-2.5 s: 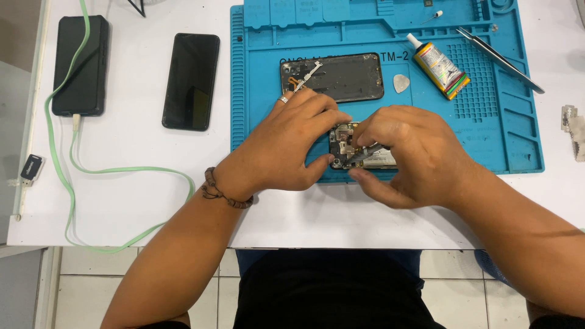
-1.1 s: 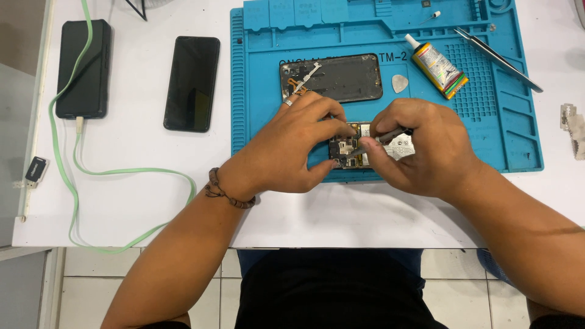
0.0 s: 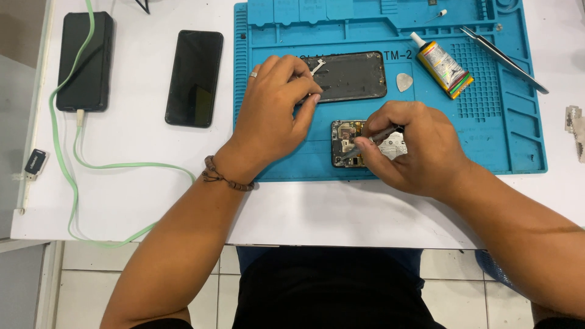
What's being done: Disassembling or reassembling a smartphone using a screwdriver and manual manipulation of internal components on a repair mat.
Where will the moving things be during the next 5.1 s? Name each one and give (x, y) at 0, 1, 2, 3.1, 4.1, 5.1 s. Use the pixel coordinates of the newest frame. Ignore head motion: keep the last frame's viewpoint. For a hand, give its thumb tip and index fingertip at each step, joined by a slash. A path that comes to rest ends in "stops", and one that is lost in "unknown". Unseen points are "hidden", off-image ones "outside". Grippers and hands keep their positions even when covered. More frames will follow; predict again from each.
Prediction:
gray precision screwdriver: (373, 140) (360, 147) (360, 149) (364, 148) (362, 148) (370, 139)
left hand: (316, 95)/(318, 94) (337, 143)/(335, 122) (337, 156)/(340, 121) (337, 156)/(342, 122) (337, 155)/(342, 126) (326, 143)/(339, 132)
right hand: (359, 142)/(377, 121) (337, 167)/(360, 130) (334, 166)/(363, 131) (349, 154)/(362, 140) (354, 152)/(350, 133) (362, 141)/(367, 122)

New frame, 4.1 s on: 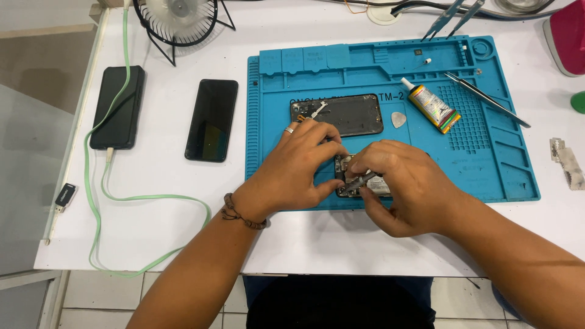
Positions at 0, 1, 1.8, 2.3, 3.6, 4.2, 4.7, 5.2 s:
gray precision screwdriver: (363, 179) (369, 171) (387, 144) (375, 159) (362, 169) stops
left hand: (341, 185)/(344, 159) (330, 175)/(342, 165) (312, 123)/(320, 117) (337, 183)/(341, 158) (341, 199)/(346, 166) (343, 190)/(345, 165) (343, 177)/(342, 158) (342, 178)/(342, 160)
right hand: (356, 182)/(351, 166) (362, 173)/(366, 156) (375, 149)/(395, 127) (367, 160)/(382, 140) (353, 182)/(353, 161) (357, 182)/(358, 158) (364, 176)/(357, 162) (366, 176)/(357, 162)

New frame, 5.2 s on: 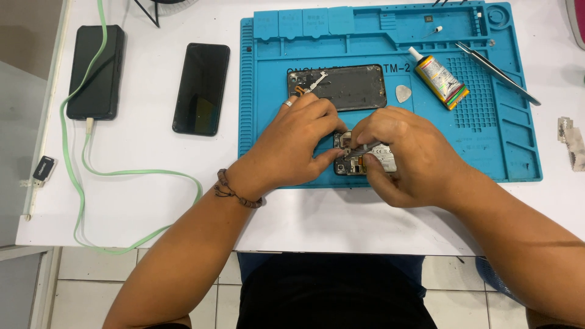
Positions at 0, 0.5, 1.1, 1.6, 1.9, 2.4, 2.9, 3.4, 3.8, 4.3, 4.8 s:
gray precision screwdriver: (365, 148) (368, 145) (366, 146) (368, 144) (371, 142) (389, 125) (395, 117) (371, 138) (362, 145) stops
left hand: (341, 155)/(342, 136) (341, 154)/(342, 135) (342, 154)/(343, 136) (343, 155)/(344, 136) (341, 151)/(342, 136) (348, 144)/(346, 142) (312, 102)/(313, 97) (338, 148)/(334, 133) (338, 152)/(336, 137) stops
right hand: (368, 153)/(359, 137) (359, 151)/(363, 136) (367, 154)/(360, 139) (371, 154)/(366, 132) (358, 148)/(372, 130) (382, 130)/(407, 111) (387, 121)/(413, 98) (365, 143)/(379, 119) (336, 154)/(364, 132) (336, 158)/(365, 127) (339, 160)/(364, 130)

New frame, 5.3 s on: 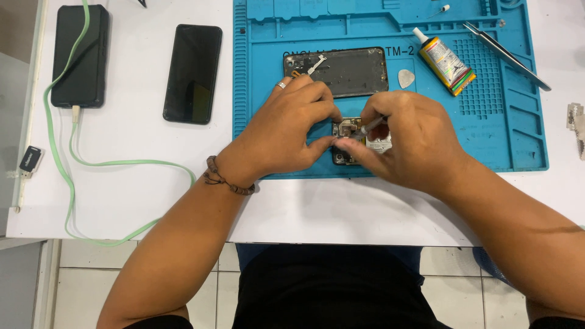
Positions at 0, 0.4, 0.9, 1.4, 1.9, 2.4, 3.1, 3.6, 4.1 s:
gray precision screwdriver: (366, 128) (360, 136) (361, 135) (362, 136) (365, 135) (365, 131) (366, 130) (388, 109) (426, 73)
left hand: (338, 141)/(336, 124) (336, 142)/(336, 125) (336, 143)/(337, 125) (338, 143)/(337, 125) (327, 141)/(341, 128) (330, 151)/(342, 129) (333, 157)/(344, 129) (343, 131)/(334, 132) (304, 85)/(310, 78)
right hand: (339, 144)/(370, 114) (349, 153)/(353, 127) (344, 151)/(361, 120) (361, 142)/(358, 127) (366, 140)/(370, 120) (360, 139)/(365, 118) (353, 143)/(354, 125) (370, 113)/(406, 86) (404, 72)/(450, 46)

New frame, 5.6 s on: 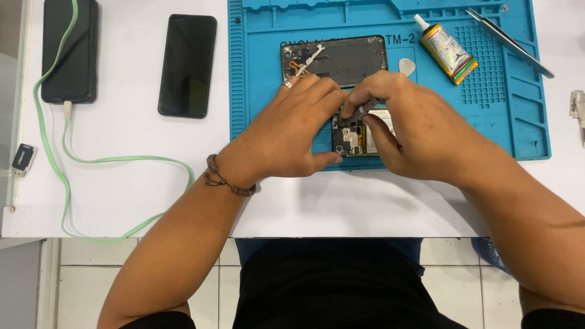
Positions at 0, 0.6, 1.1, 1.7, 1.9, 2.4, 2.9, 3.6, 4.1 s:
left hand: (343, 162)/(349, 110) (343, 156)/(352, 103) (343, 155)/(352, 97) (342, 154)/(351, 98) (341, 155)/(352, 99) stops
right hand: (373, 119)/(357, 100) (360, 124)/(359, 100) (358, 125)/(372, 92) (347, 128)/(374, 95) (352, 112)/(383, 92) (349, 115)/(382, 93) (347, 116)/(380, 91) (368, 117)/(370, 99) (369, 118)/(367, 100)

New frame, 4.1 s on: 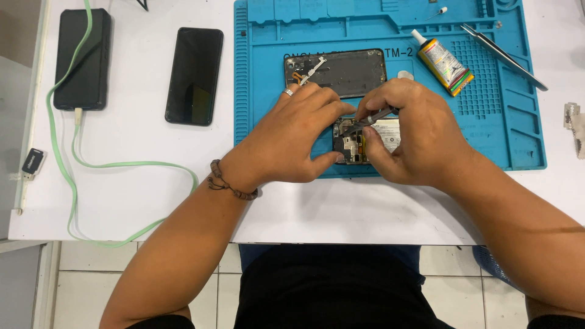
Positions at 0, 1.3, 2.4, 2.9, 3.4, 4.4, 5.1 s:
gray precision screwdriver: (370, 120) (390, 104) (371, 100) (369, 94) (371, 97) stops
left hand: (343, 161)/(353, 113) (343, 122)/(336, 124) (338, 148)/(336, 119) (339, 150)/(333, 122) (339, 148)/(338, 119) stops
right hand: (370, 127)/(368, 111) (378, 110)/(412, 87) (348, 106)/(382, 84) (349, 110)/(371, 79) (355, 110)/(373, 86) (350, 109)/(379, 80) (365, 107)/(375, 86)

